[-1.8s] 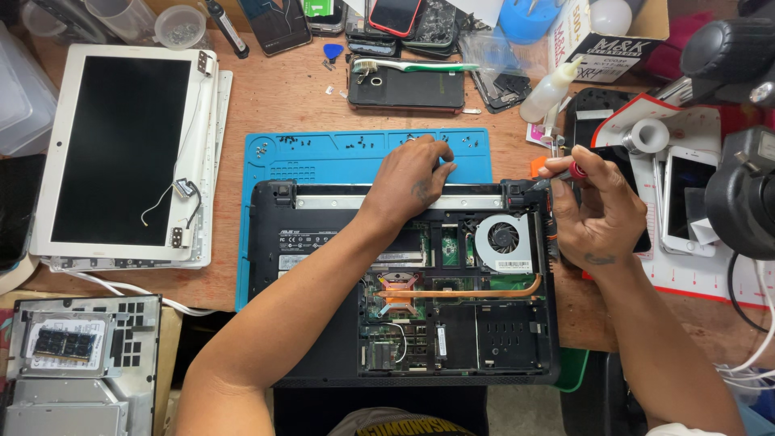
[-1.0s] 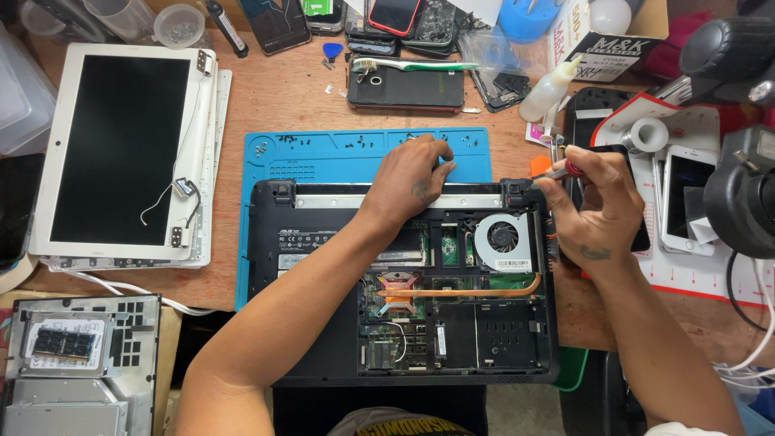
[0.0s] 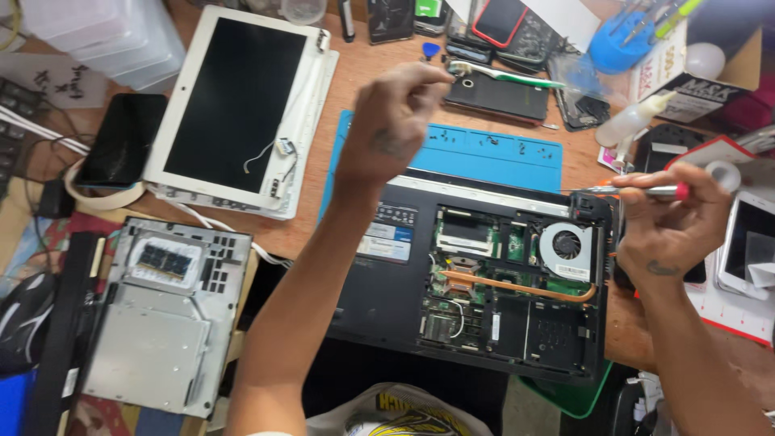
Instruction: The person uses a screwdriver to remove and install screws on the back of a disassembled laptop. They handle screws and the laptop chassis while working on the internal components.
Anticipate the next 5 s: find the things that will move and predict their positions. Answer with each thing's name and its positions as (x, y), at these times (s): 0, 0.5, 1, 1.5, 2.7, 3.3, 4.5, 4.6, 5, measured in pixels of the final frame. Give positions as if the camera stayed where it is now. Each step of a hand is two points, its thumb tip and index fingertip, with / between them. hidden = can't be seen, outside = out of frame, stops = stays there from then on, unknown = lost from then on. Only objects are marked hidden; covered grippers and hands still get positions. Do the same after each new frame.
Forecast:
small silver screwdriver with red cap: (636, 191) (439, 166) (401, 160) (391, 163) (382, 169) stops
left hand: (436, 92)/(448, 82) (347, 195)/(343, 167) (345, 193)/(341, 176) (346, 194)/(344, 178) (376, 158)/(376, 138) stops
right hand: (623, 186)/(667, 171) (417, 166)/(420, 136) (375, 158)/(370, 123) (362, 162)/(360, 129) (378, 165)/(367, 136) (384, 168)/(371, 137) stops

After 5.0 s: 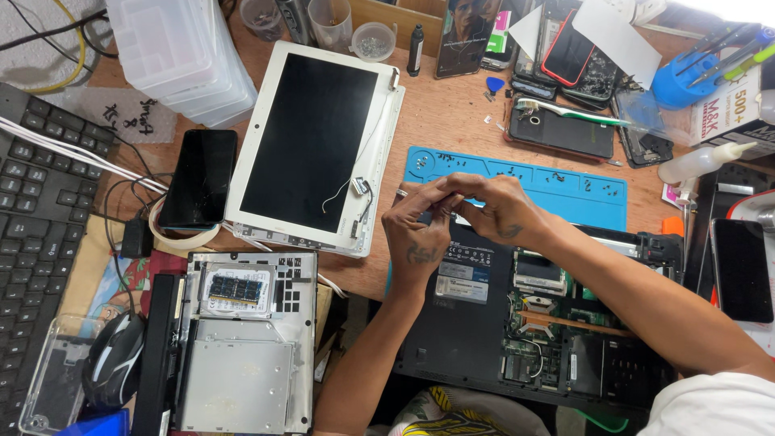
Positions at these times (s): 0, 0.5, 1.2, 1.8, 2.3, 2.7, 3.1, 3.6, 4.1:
small silver screwdriver with red cap: (451, 203) (448, 204) (461, 188) (545, 174) (660, 166) (637, 173) (634, 183) stops
left hand: (456, 196)/(456, 182) (455, 196)/(455, 182) (424, 197)/(427, 169) (413, 230)/(417, 209) (411, 230)/(412, 207) (314, 90)/(302, 59) outside unknown
right hand: (453, 206)/(447, 174) (451, 208)/(444, 176) (459, 201)/(450, 178) (540, 172)/(555, 133) (652, 177)/(654, 145) (630, 176)/(639, 157) (644, 184)/(660, 165) (636, 217)/(646, 199) (622, 224)/(627, 202)

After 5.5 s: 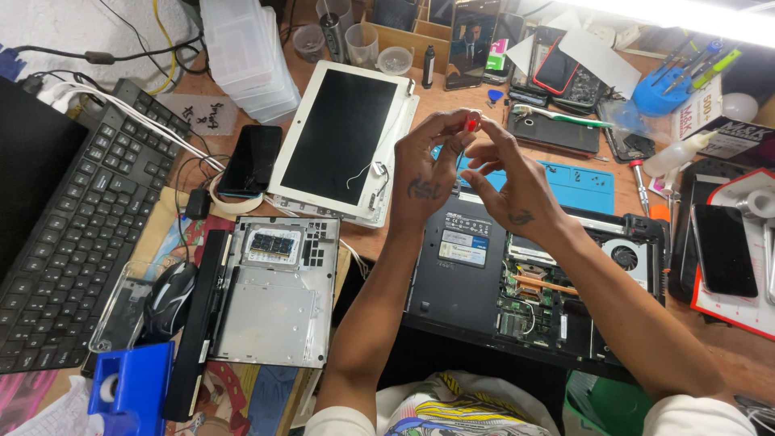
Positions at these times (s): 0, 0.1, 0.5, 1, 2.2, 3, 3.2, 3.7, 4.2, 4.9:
left hand: (472, 132)/(473, 114) (473, 134)/(473, 116) (475, 135)/(473, 116) (469, 126)/(476, 119) (460, 155)/(460, 151) (456, 165)/(453, 158) (451, 171)/(453, 161) (455, 176)/(450, 168) (454, 177)/(448, 172) (454, 175)/(454, 165)
right hand: (466, 176)/(484, 119) (466, 179)/(484, 122) (472, 169)/(486, 119) (470, 135)/(474, 99) (460, 132)/(462, 101) (455, 155)/(460, 144) (457, 155)/(457, 144) (453, 154)/(458, 143) (449, 159)/(453, 146) (458, 159)/(457, 145)

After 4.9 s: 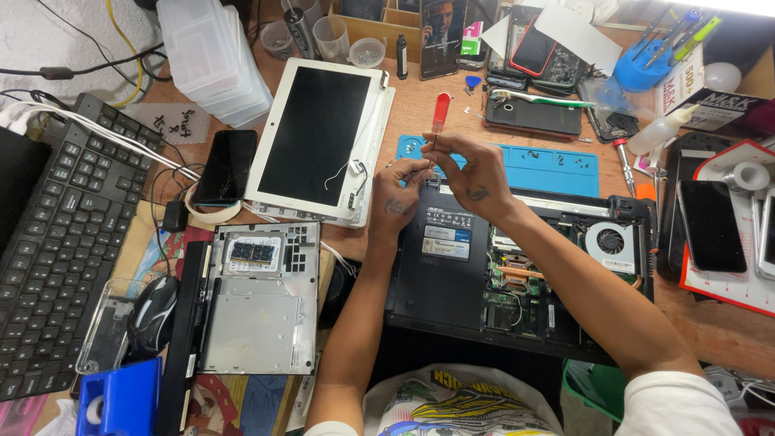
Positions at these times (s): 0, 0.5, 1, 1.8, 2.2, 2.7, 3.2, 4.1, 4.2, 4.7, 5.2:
left hand: (431, 170)/(431, 159) (413, 166)/(422, 157) (424, 169)/(429, 161) (424, 173)/(429, 163) (428, 171)/(427, 162) (412, 166)/(420, 156) (406, 170)/(416, 160) (409, 175)/(418, 163) (409, 175)/(419, 163) (408, 173)/(418, 163) (401, 177)/(407, 153)

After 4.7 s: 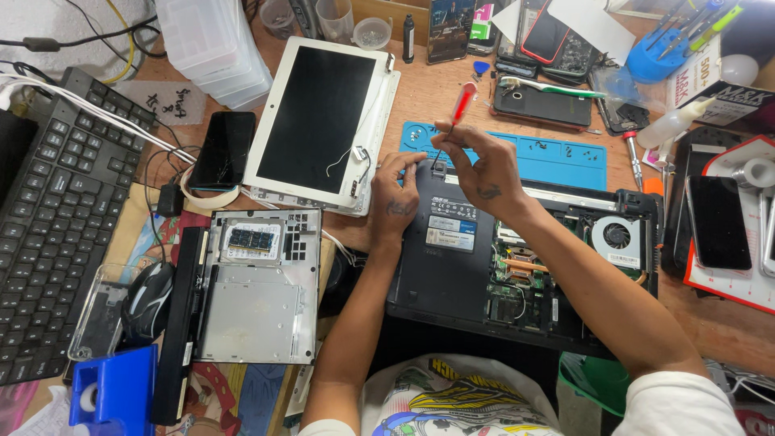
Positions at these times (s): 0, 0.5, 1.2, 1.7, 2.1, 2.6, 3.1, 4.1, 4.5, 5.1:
long red-handled screwdriver: (452, 126) (460, 118) (430, 117) (427, 120) (419, 123) (422, 123) (422, 122) (416, 125) (424, 119) (417, 111)
right hand: (444, 145)/(441, 133) (443, 140)/(443, 123) (423, 139)/(427, 132) (416, 126)/(442, 71) (402, 123)/(416, 82) (412, 119)/(422, 79) (407, 123)/(416, 83) (420, 144)/(413, 129) (413, 144)/(413, 127) (412, 141)/(409, 118)

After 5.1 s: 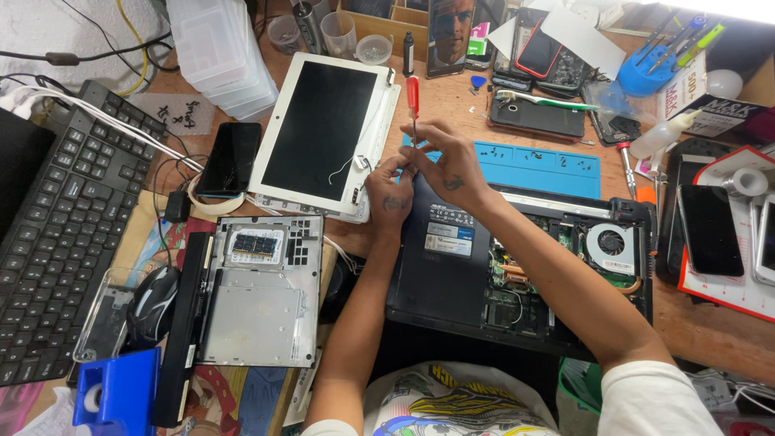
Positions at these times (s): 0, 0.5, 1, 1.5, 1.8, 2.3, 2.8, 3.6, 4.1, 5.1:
long red-handled screwdriver: (414, 120) (416, 120) (419, 124) (424, 124) (419, 118) (421, 113) (443, 102) (658, 128) (692, 168) (562, 249)
left hand: (417, 162)/(416, 155) (419, 162)/(415, 154) (422, 163)/(414, 156) (422, 163)/(413, 158) (418, 163)/(417, 156) (404, 158)/(410, 150) (416, 172)/(415, 160) (475, 164)/(474, 157) (515, 154)/(522, 153) (375, 223)/(385, 219)
right hand: (409, 148)/(406, 127) (417, 145)/(411, 128) (418, 147)/(416, 128) (414, 148)/(412, 132) (416, 145)/(411, 123) (419, 144)/(417, 124) (430, 136)/(428, 116) (604, 152)/(613, 136) (640, 178)/(649, 165) (511, 265)/(523, 257)

